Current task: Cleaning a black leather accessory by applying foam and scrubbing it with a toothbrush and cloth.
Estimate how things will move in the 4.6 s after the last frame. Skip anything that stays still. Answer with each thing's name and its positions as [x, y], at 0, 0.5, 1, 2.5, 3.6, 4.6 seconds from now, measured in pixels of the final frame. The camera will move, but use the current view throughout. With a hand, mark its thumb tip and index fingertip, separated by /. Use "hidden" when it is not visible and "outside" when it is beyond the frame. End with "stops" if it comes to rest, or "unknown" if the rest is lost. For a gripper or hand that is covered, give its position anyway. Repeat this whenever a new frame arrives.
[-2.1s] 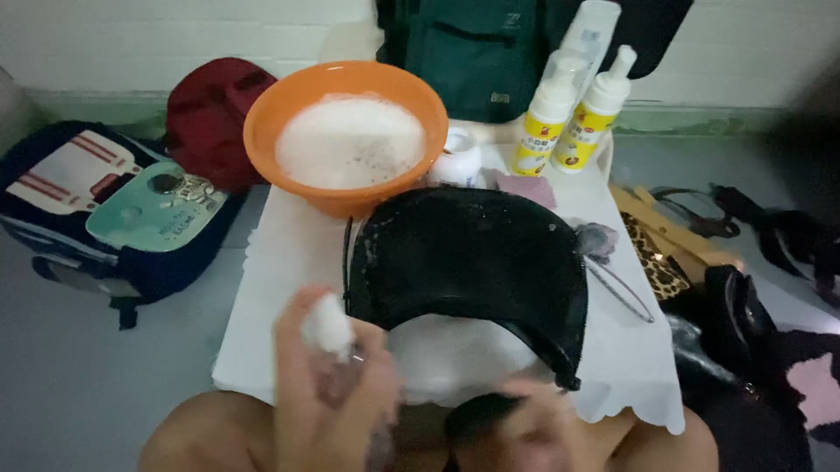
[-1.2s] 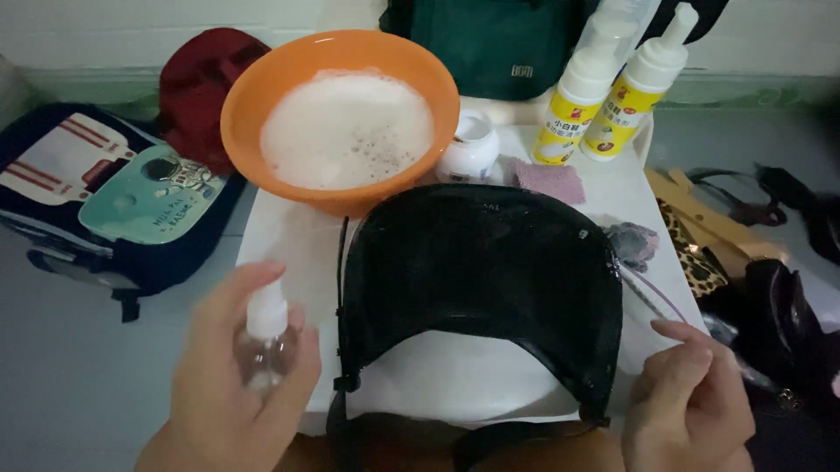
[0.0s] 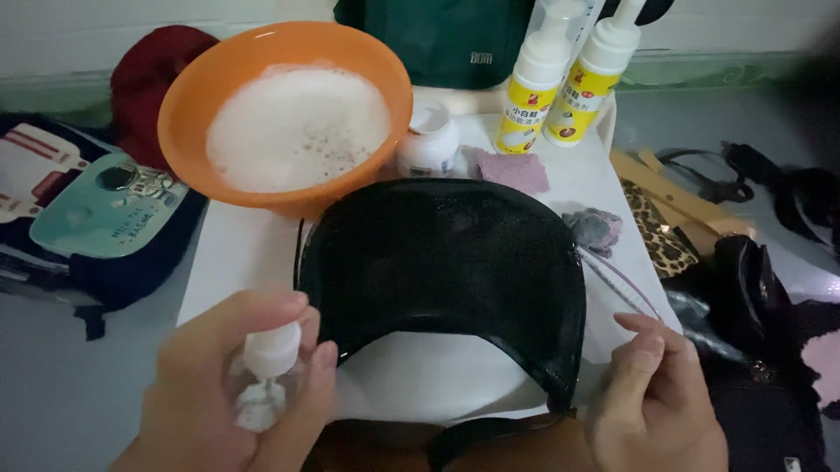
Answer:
small clear spray bottle: [268, 380] [178, 421] [113, 404] [168, 454] [226, 411] [235, 353]
left hand: [329, 366]/[285, 300] [244, 403]/[217, 359] [185, 384]/[91, 328] [245, 426]/[217, 402] [287, 393]/[251, 336] [293, 315]/[269, 299]

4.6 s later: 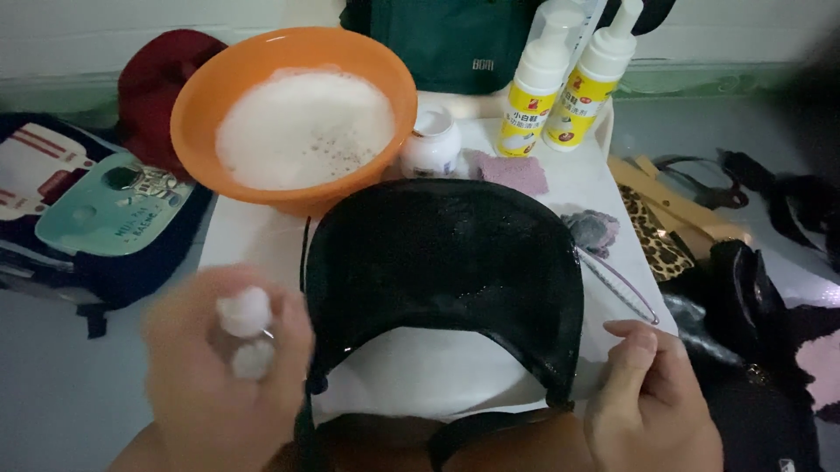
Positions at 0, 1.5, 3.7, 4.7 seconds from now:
small clear spray bottle: [248, 341] [177, 278] stops
gray and pink cloth: [591, 231] [671, 412] outside [555, 339]
left hand: [302, 307]/[280, 290] outside/[316, 421] [423, 420]/[459, 399] [541, 409]/[552, 376]
right hand: [644, 338]/[610, 336] [689, 367]/[688, 329] [618, 396]/[591, 331] [577, 422]/[557, 348]

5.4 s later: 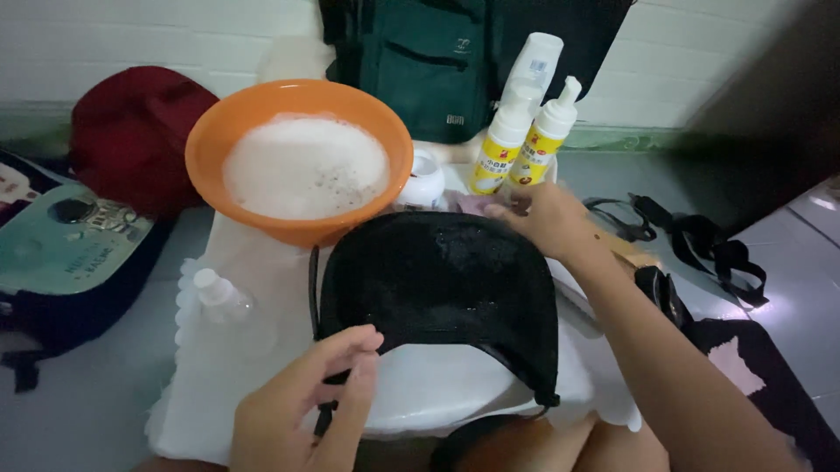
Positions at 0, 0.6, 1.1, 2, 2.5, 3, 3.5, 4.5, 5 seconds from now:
black leather shoulder bag: [440, 286] [440, 286] [440, 286] [440, 286] [443, 293] [435, 282] [434, 264] [435, 291] [440, 293]
gray and pink cloth: [526, 282] [526, 225] stops
pink cloth with gray backing: [483, 206] [532, 177] [639, 230] [578, 309] [523, 279] [400, 298] [412, 322] [353, 251] [361, 419]
left hand: [376, 378]/[378, 354] [378, 371]/[380, 353] [354, 369]/[353, 341] [397, 393]/[312, 337] [414, 422]/[337, 320] [400, 447]/[342, 315] [392, 454]/[342, 313] [394, 441]/[334, 309] [382, 435]/[343, 308]
right hand: [495, 211]/[505, 208] [544, 195]/[548, 175] [619, 264]/[616, 207] [569, 327]/[578, 300] [523, 301]/[518, 280] [412, 331]/[397, 312] [472, 309]/[464, 285] [378, 271]/[362, 265] [402, 414]/[393, 443]

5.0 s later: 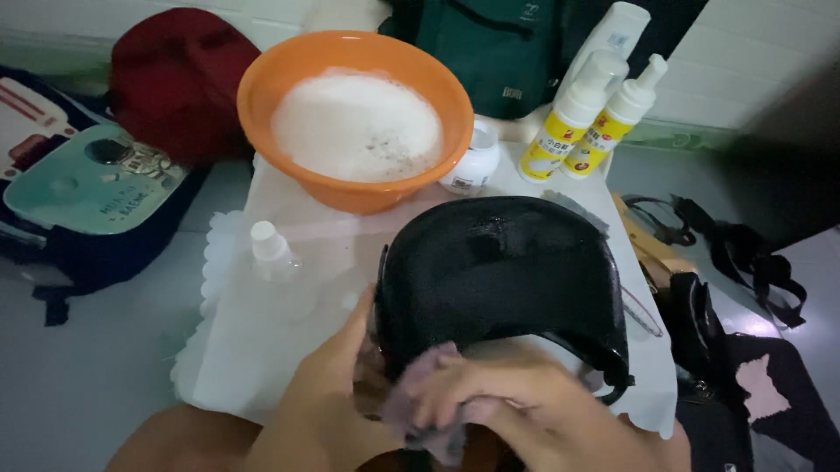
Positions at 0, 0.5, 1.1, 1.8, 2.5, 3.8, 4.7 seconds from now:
black leather shoulder bag: [499, 275] [498, 273] [501, 268] [512, 266] [495, 270] [482, 274] [499, 272]
pink cloth with gray backing: [428, 400] [565, 230] [465, 366] [403, 282] [610, 293] [466, 195] [604, 259]
left hand: [427, 414]/[386, 280] [442, 426]/[376, 283] [441, 428]/[385, 284] [443, 422]/[387, 308] [442, 423]/[377, 285] [442, 431]/[384, 286] [447, 425]/[377, 287]
right hand: [467, 399]/[455, 428] [580, 258]/[572, 218] [518, 327]/[478, 314] [433, 296]/[401, 302] [632, 343]/[622, 301] [485, 226]/[457, 211] [626, 278]/[600, 258]

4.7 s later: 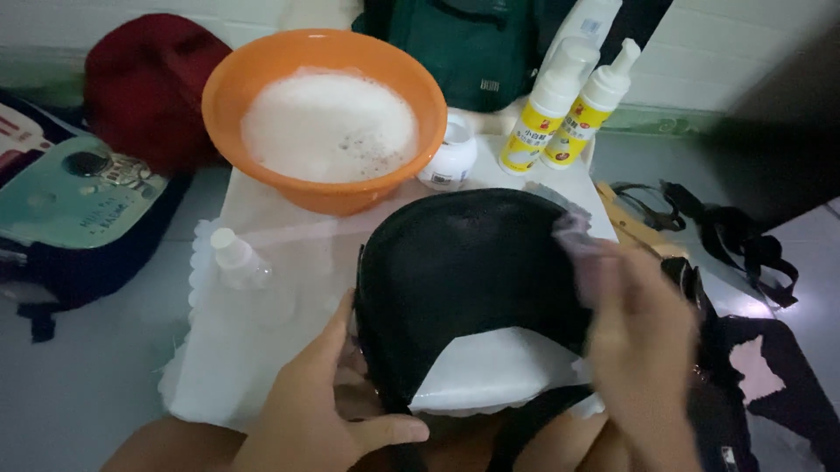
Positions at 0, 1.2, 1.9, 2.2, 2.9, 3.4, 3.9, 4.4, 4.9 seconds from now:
black leather shoulder bag: [476, 266] [489, 253] [478, 264] [484, 264] [483, 271] [492, 259] [485, 265] [463, 265] [496, 256]
pink cloth with gray backing: [580, 249] [398, 250] [579, 249] [408, 321] [549, 210] [383, 294] [646, 263] [512, 255] [459, 284]
left hand: [427, 426]/[354, 287] [423, 429]/[371, 286] [425, 431]/[358, 287] [427, 428]/[367, 284] [426, 431]/[360, 286] [425, 425]/[379, 312] [435, 424]/[368, 282] [427, 430]/[365, 284] [432, 424]/[359, 287]
right hand: [602, 267]/[577, 248] [429, 282]/[385, 280] [598, 297]/[568, 272] [440, 357]/[398, 352] [566, 232]/[535, 224] [419, 308]/[402, 348] [722, 256]/[696, 247] [529, 302]/[545, 242] [482, 371]/[464, 314]

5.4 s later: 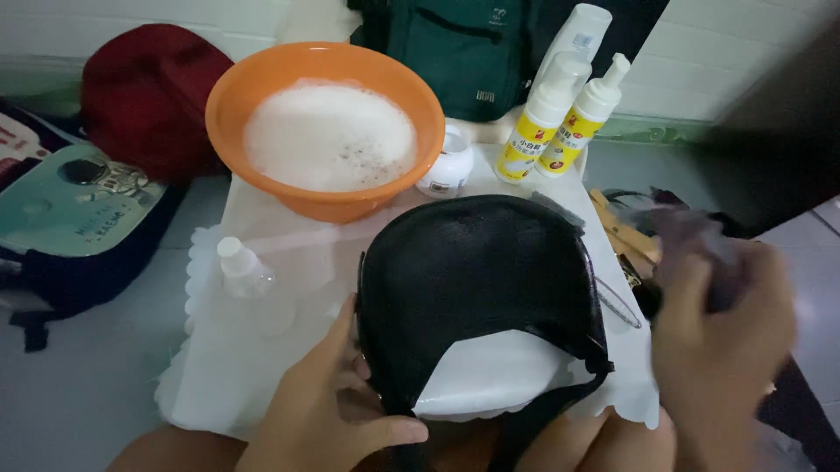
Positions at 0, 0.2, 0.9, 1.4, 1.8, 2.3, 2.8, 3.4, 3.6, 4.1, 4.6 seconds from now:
pink cloth with gray backing: [692, 249] [552, 239] [394, 372] [637, 273] [442, 285] [671, 243] [431, 219] [347, 303] [370, 357] [705, 251] [556, 232]
left hand: [432, 421]/[358, 288] [429, 428]/[360, 291] [405, 403]/[371, 305] [430, 422]/[358, 287] [436, 420]/[370, 286] [430, 422]/[368, 284] [428, 427]/[365, 289] [434, 415]/[330, 283] [422, 416]/[318, 276] [425, 422]/[330, 272] [431, 419]/[336, 279]
right hand: [683, 260]/[700, 254] [557, 291]/[557, 230] [488, 386]/[428, 368] [633, 297]/[621, 274] [467, 354]/[425, 296] [705, 236]/[680, 226] [459, 264]/[402, 211] [381, 373]/[338, 354] [430, 409]/[398, 412] [675, 245]/[660, 243] [558, 260]/[555, 220]

